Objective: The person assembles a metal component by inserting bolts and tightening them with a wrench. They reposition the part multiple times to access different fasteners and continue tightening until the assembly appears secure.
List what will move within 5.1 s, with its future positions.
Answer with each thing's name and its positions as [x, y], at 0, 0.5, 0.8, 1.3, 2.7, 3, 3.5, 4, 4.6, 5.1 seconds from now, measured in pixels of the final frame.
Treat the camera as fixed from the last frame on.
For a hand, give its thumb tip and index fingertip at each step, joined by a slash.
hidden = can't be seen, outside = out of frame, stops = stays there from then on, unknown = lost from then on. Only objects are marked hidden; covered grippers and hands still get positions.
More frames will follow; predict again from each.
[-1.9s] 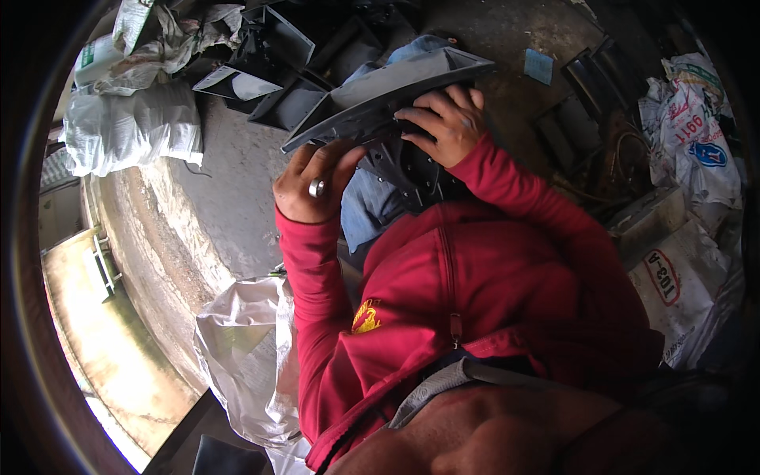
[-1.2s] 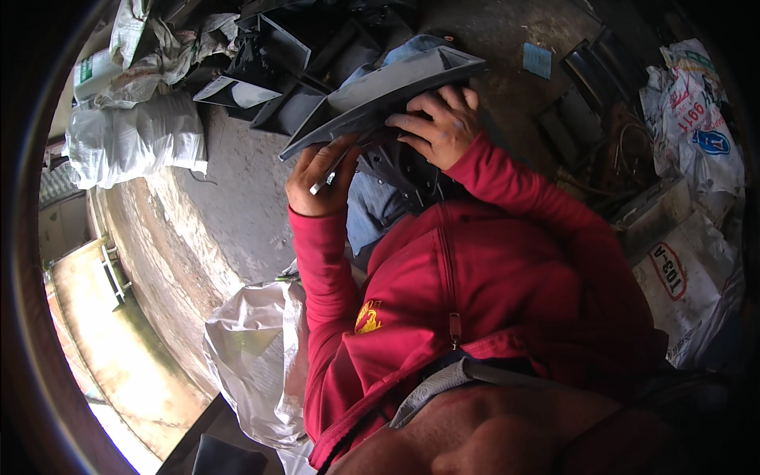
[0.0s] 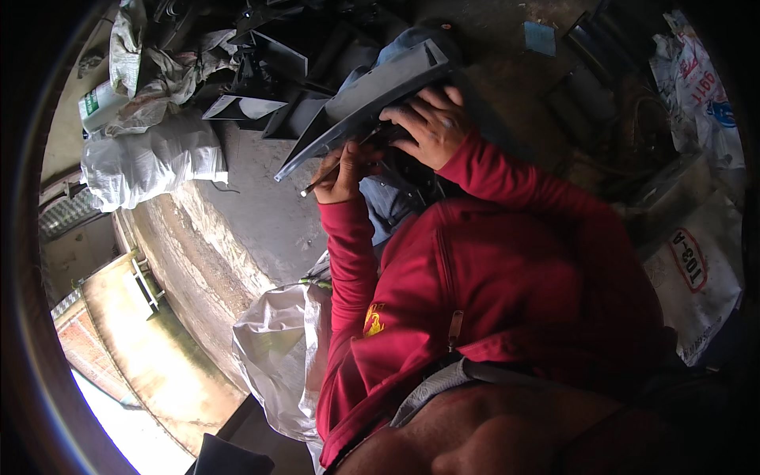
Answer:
silver combination wrench: [330, 172] [385, 160] [319, 184] [367, 170] [316, 187] [374, 147] [367, 147] [371, 148] [320, 185] [377, 170]
left hand: [348, 145]/[359, 140] [387, 135]/[383, 128] [335, 151]/[348, 144] [381, 139]/[374, 134] [343, 155]/[348, 149] [371, 153]/[367, 131] [364, 156]/[365, 130] [363, 156]/[363, 129] [352, 159]/[347, 147] [387, 143]/[384, 129]

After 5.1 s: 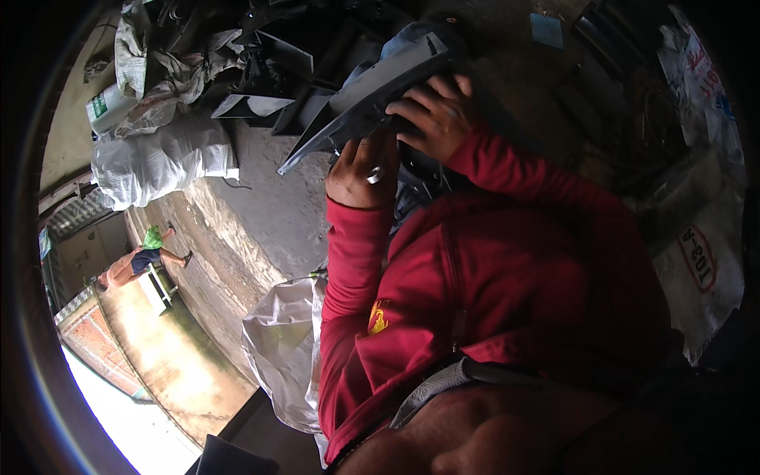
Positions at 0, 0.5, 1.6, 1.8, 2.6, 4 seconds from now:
silver combination wrench: [376, 169] [322, 173] [333, 182] [381, 174] [358, 178] [317, 168]
left hand: [386, 142]/[382, 128] [337, 151]/[353, 143] [357, 150]/[355, 140] [389, 144]/[383, 130] [378, 147]/[368, 129] [350, 137]/[354, 132]

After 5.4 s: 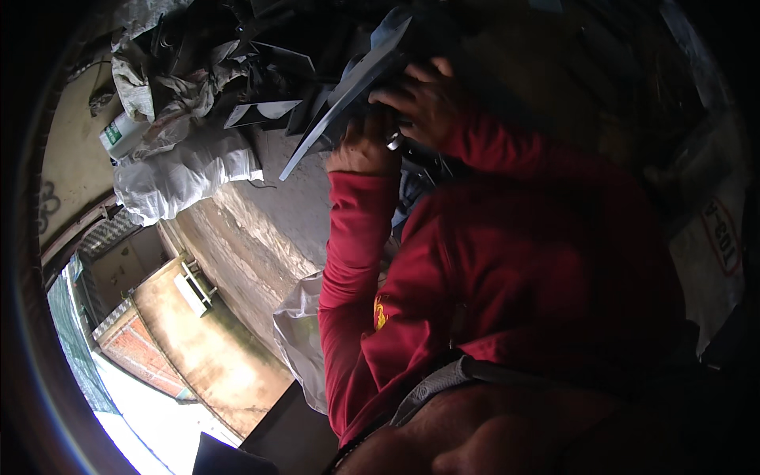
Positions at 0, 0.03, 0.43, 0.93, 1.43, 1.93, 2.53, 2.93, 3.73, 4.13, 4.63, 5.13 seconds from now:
silver combination wrench: [392, 140] [394, 133] [315, 183] [375, 122] [344, 163] [327, 168] [390, 120] [322, 179] [323, 177] [379, 136] [320, 177] [345, 141]
left hand: [387, 124]/[380, 114] [389, 124]/[380, 113] [325, 150]/[341, 127] [377, 114]/[373, 102] [362, 123]/[357, 113] [340, 133]/[357, 116] [395, 113]/[375, 106] [335, 141]/[353, 119] [335, 137]/[351, 118] [379, 117]/[375, 103] [339, 130]/[353, 118] [373, 111]/[365, 104]

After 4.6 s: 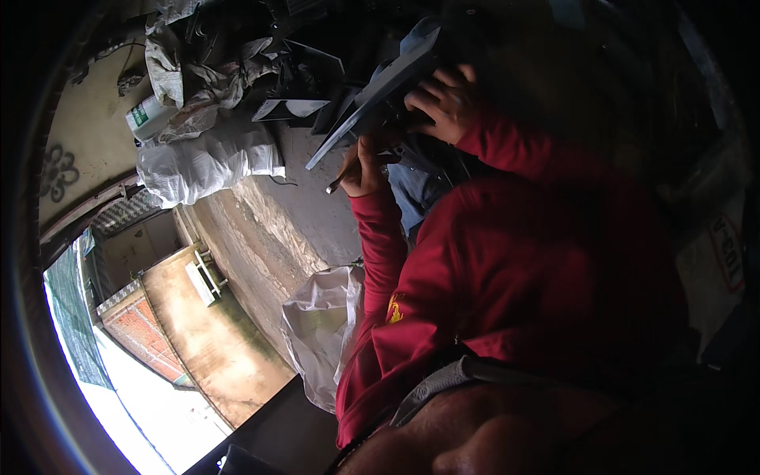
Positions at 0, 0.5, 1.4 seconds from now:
silver combination wrench: [344, 175] [369, 143] [375, 148]
left hand: [365, 132]/[379, 123] [397, 117]/[390, 109] [398, 111]/[390, 103]

